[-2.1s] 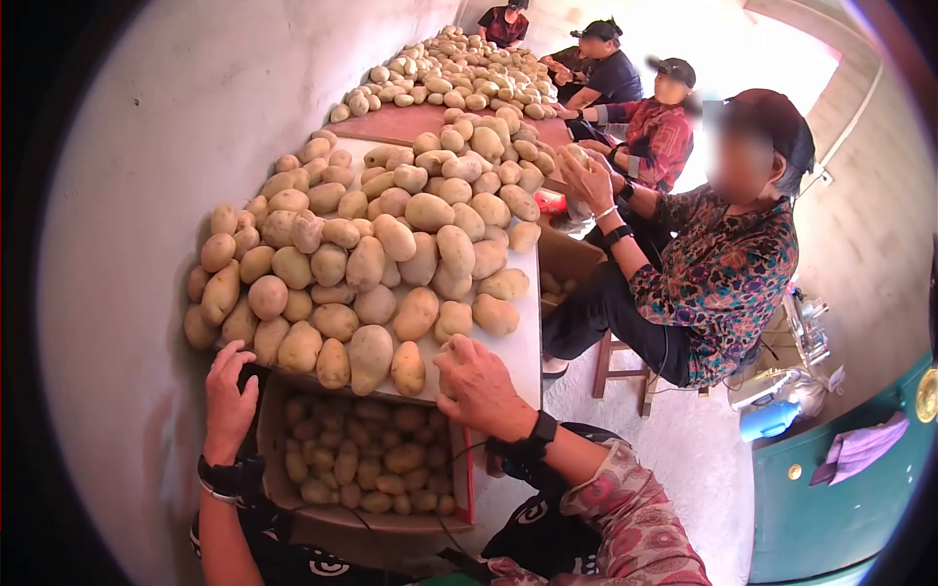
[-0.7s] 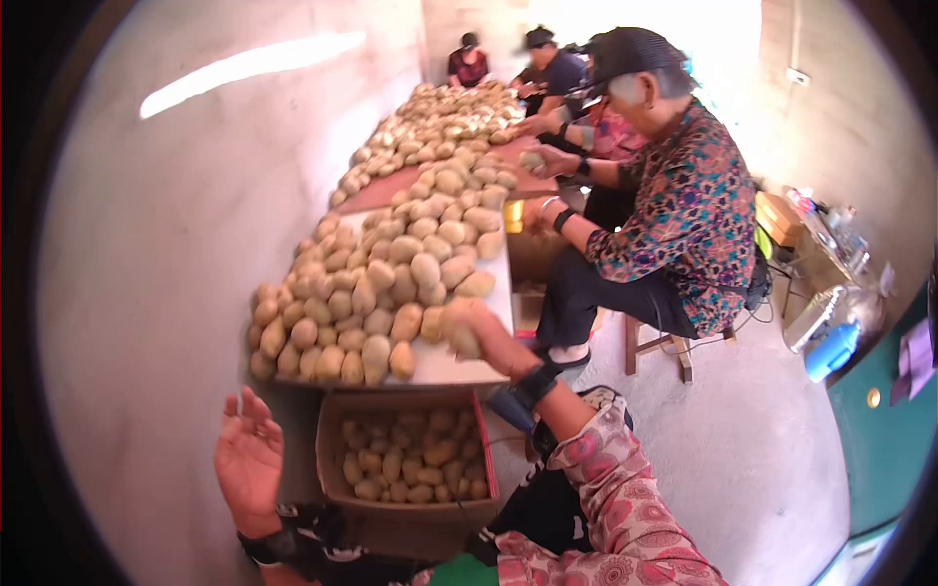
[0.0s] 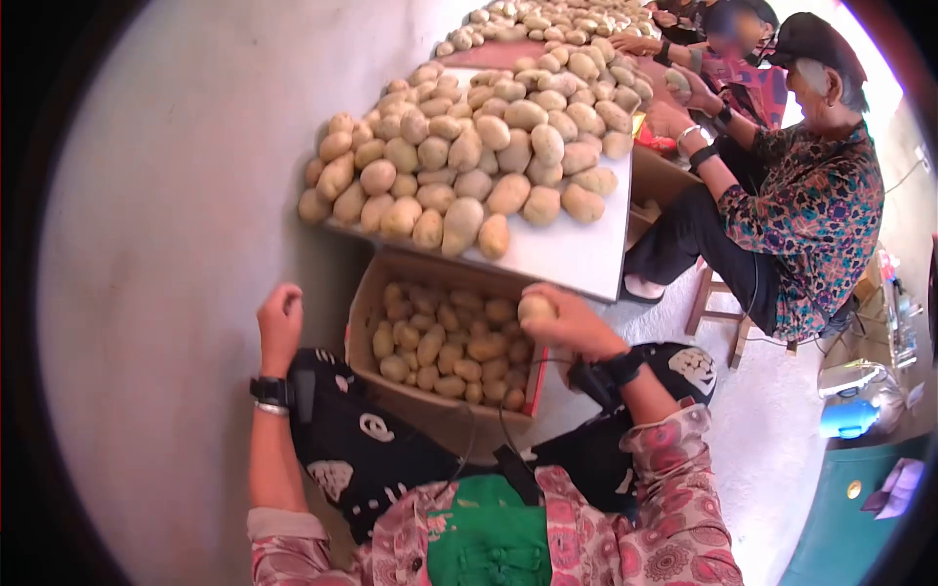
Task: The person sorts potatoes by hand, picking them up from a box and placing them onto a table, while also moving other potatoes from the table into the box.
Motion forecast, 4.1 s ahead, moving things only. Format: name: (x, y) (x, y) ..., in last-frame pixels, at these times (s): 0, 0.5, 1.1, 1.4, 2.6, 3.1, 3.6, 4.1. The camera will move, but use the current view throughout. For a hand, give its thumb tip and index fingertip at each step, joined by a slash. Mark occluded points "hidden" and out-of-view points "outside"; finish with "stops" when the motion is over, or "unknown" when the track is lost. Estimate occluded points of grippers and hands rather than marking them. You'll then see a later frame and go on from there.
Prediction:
small orange-tan potato: (494, 236) (494, 236) (490, 228) (509, 224) (475, 324) hidden hidden hidden
left hand: (296, 302)/(297, 296) (332, 269)/(332, 268) (380, 235)/(381, 229) (368, 246)/(369, 232) (371, 262)/(372, 243) (375, 274)/(376, 255) (371, 284)/(375, 271) (297, 271)/(352, 242)
right hand: (529, 324)/(528, 297) (502, 309)/(503, 292) (471, 248)/(483, 215) (507, 231)/(520, 210) (469, 336)/(469, 310) (461, 306)/(454, 285) (466, 298)/(463, 291) (566, 220)/(553, 218)

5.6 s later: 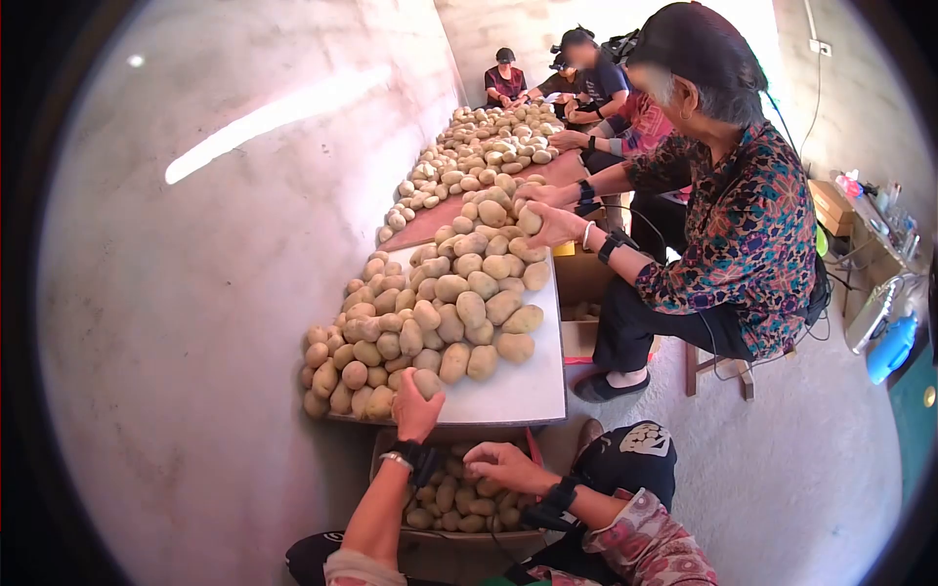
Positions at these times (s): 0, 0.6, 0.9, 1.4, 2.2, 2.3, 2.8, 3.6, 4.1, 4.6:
large pear-shaped potato: (425, 384) (450, 449) (415, 479) (406, 511) (411, 497) stops
pale oblong potato: (427, 315) (427, 315) (427, 315) (427, 315) (427, 315) (427, 315) (427, 315) (430, 321) (429, 324) (434, 375)
left hand: (437, 395)/(416, 371) (446, 490)/(422, 440) (416, 496)/(397, 477) (397, 507)/(397, 504) (383, 485)/(380, 476) (392, 482)/(382, 470) (408, 411)/(389, 378) (439, 339)/(430, 308) (432, 344)/(431, 315) (446, 387)/(432, 362)
right hand: (471, 467)/(465, 461) (482, 466)/(468, 461) (596, 405)/(574, 394) (578, 403)/(556, 395) (519, 399)/(504, 396) (509, 396)/(502, 390) (486, 437)/(484, 428) (485, 462)/(483, 456) stops

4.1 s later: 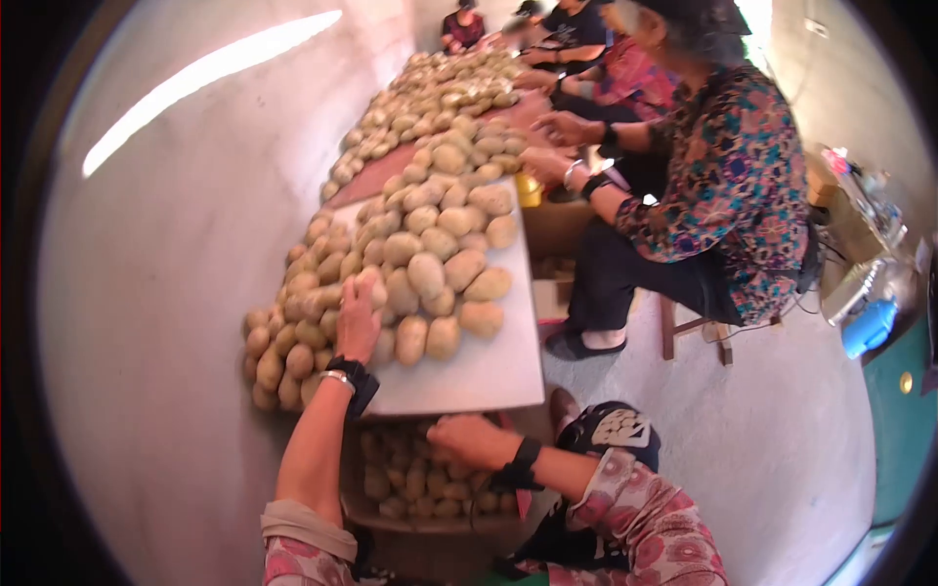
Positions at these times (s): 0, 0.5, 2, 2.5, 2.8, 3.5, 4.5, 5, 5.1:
pale oblong potato: (372, 289) (381, 349) (430, 521) (444, 511) (443, 480) (404, 482) hidden hidden hidden
pinkish-tan oval potato: (353, 316) (353, 316) (353, 316) (353, 316) (353, 316) (353, 316) (388, 383) (478, 367) (475, 374)
left hand: (378, 312)/(373, 278) (396, 362)/(377, 334) (276, 535)/(275, 521) (251, 523)/(247, 516) (255, 514)/(255, 511) (263, 506)/(262, 503) (267, 492)/(267, 488) stops
right hand: (447, 449)/(444, 443) (451, 452)/(449, 444) (408, 526)/(410, 513) (429, 489)/(426, 488) (427, 454)/(422, 459) (394, 482)/(391, 460) (381, 407)/(368, 384) (444, 357)/(424, 369) (449, 356)/(433, 373)

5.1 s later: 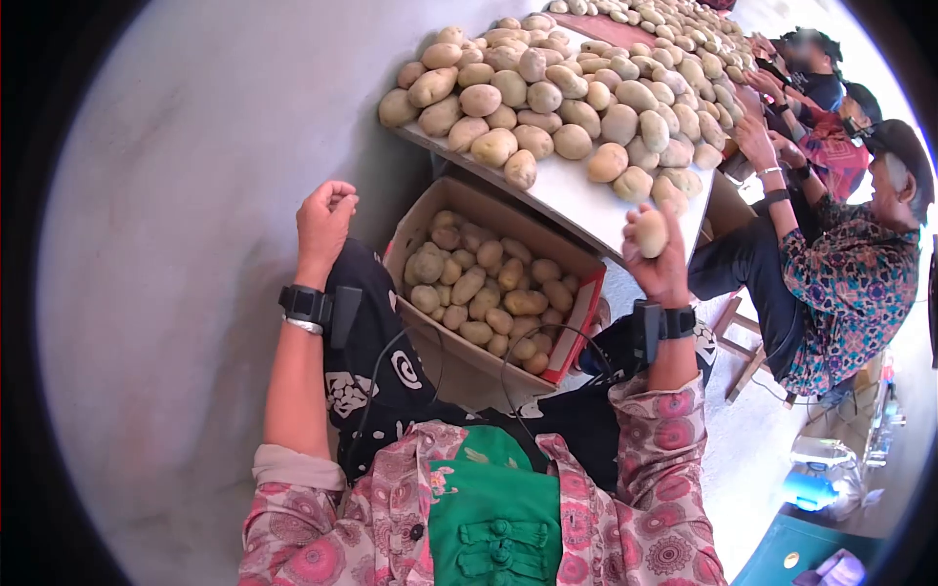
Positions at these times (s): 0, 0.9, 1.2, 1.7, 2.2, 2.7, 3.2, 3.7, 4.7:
pinkish-tan oval potato: (651, 233) (492, 260) hidden hidden hidden hidden hidden hidden hidden
small tan oblong potato: (520, 168) (520, 168) (520, 168) (520, 167) (613, 252) (604, 276) (572, 292) hidden hidden
left hand: (350, 198)/(351, 195) (351, 194)/(352, 192) (352, 196)/(353, 194) (348, 190)/(349, 189) (348, 184)/(351, 180) (412, 111)/(416, 104) (420, 139)/(421, 134) (429, 116)/(430, 116) (366, 94)/(371, 92)
right hand: (669, 204)/(644, 205) (492, 277)/(491, 248) (502, 253)/(499, 235) (503, 178)/(523, 150) (628, 231)/(606, 225) (618, 258)/(607, 252) (579, 274)/(577, 268) (582, 248)/(583, 236) (522, 56)/(549, 51)

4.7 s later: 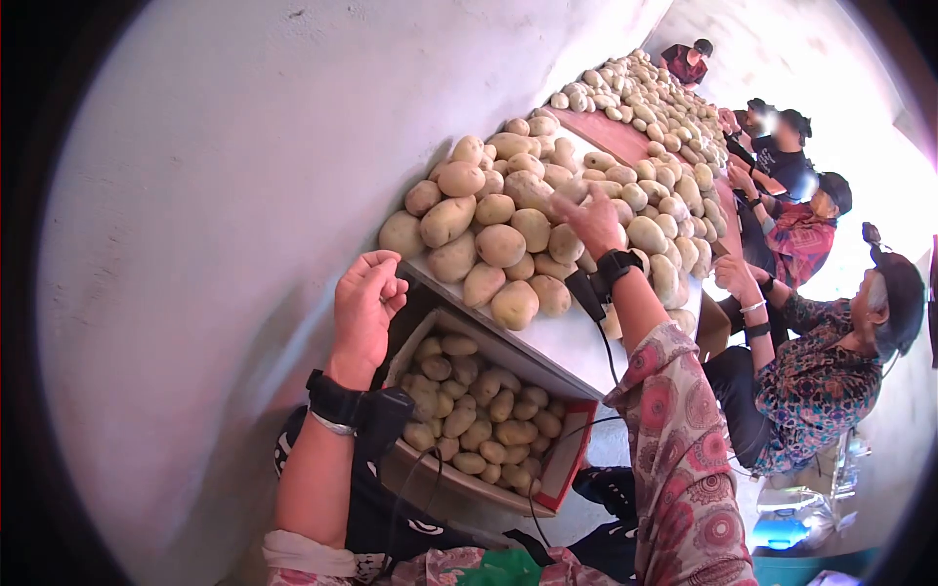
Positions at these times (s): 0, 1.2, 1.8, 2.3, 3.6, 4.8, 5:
small pale pinkish potato: (572, 193) (569, 453) hidden hidden hidden hidden hidden
left hand: (389, 259)/(394, 255) (396, 275)/(400, 274) (386, 273)/(390, 270) (377, 262)/(381, 261) (400, 262)/(403, 256) (374, 291)/(379, 288) (366, 292)/(373, 286)
right hand: (555, 201)/(579, 192) (587, 439)/(579, 431) (543, 451)/(544, 439) (587, 282)/(598, 254) (645, 446)/(633, 437) (503, 341)/(523, 307) (494, 337)/(510, 308)

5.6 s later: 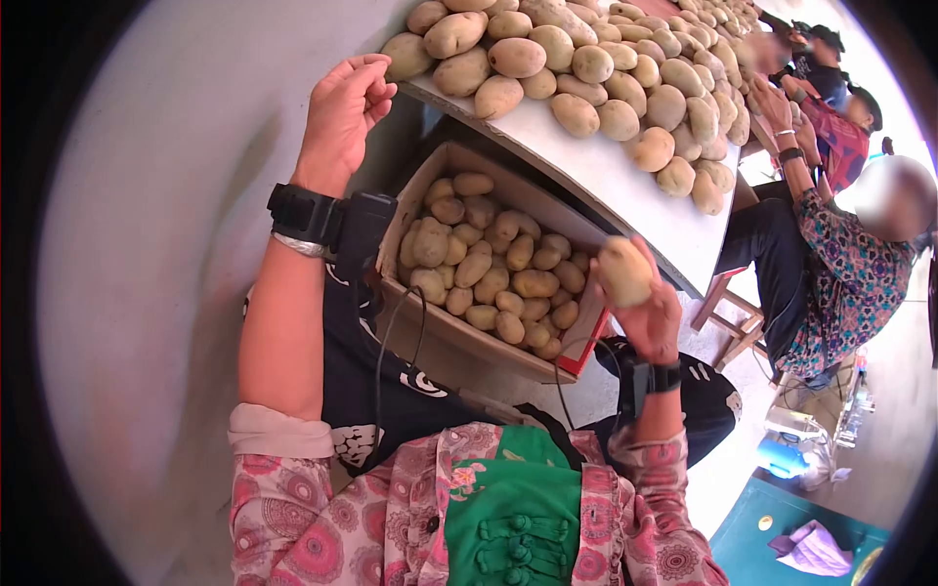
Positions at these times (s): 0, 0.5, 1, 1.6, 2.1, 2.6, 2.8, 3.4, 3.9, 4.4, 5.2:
yellow blemished potato: (623, 272) (533, 298) (471, 296) stops
pale beige oval potato: (592, 63) (592, 63) (592, 63) (590, 59) (648, 84) (551, 327) (510, 318) hidden hidden hidden hidden
round pinkish potato: (517, 57) (517, 57) (517, 57) (517, 57) (517, 57) (517, 57) (517, 57) (517, 57) (517, 57) (512, 60) (625, 250)
left hand: (379, 61)/(386, 60) (391, 59)/(396, 59) (381, 54)/(387, 54) (372, 45)/(380, 44) (380, 42)/(386, 41) (389, 58)/(394, 57) (377, 63)/(383, 61) (383, 70)/(389, 68) (383, 56)/(390, 56) (365, 49)/(373, 50) (383, 51)/(390, 49)
right hand: (648, 276)/(628, 240) (528, 293)/(532, 277) (502, 275)/(497, 258) (579, 70)/(585, 41) (652, 86)/(656, 68) (578, 300)/(559, 303) (533, 293)/(513, 298) (555, 295)/(540, 293) (546, 169)/(548, 149) (518, 69)/(502, 50) (628, 239)/(624, 223)

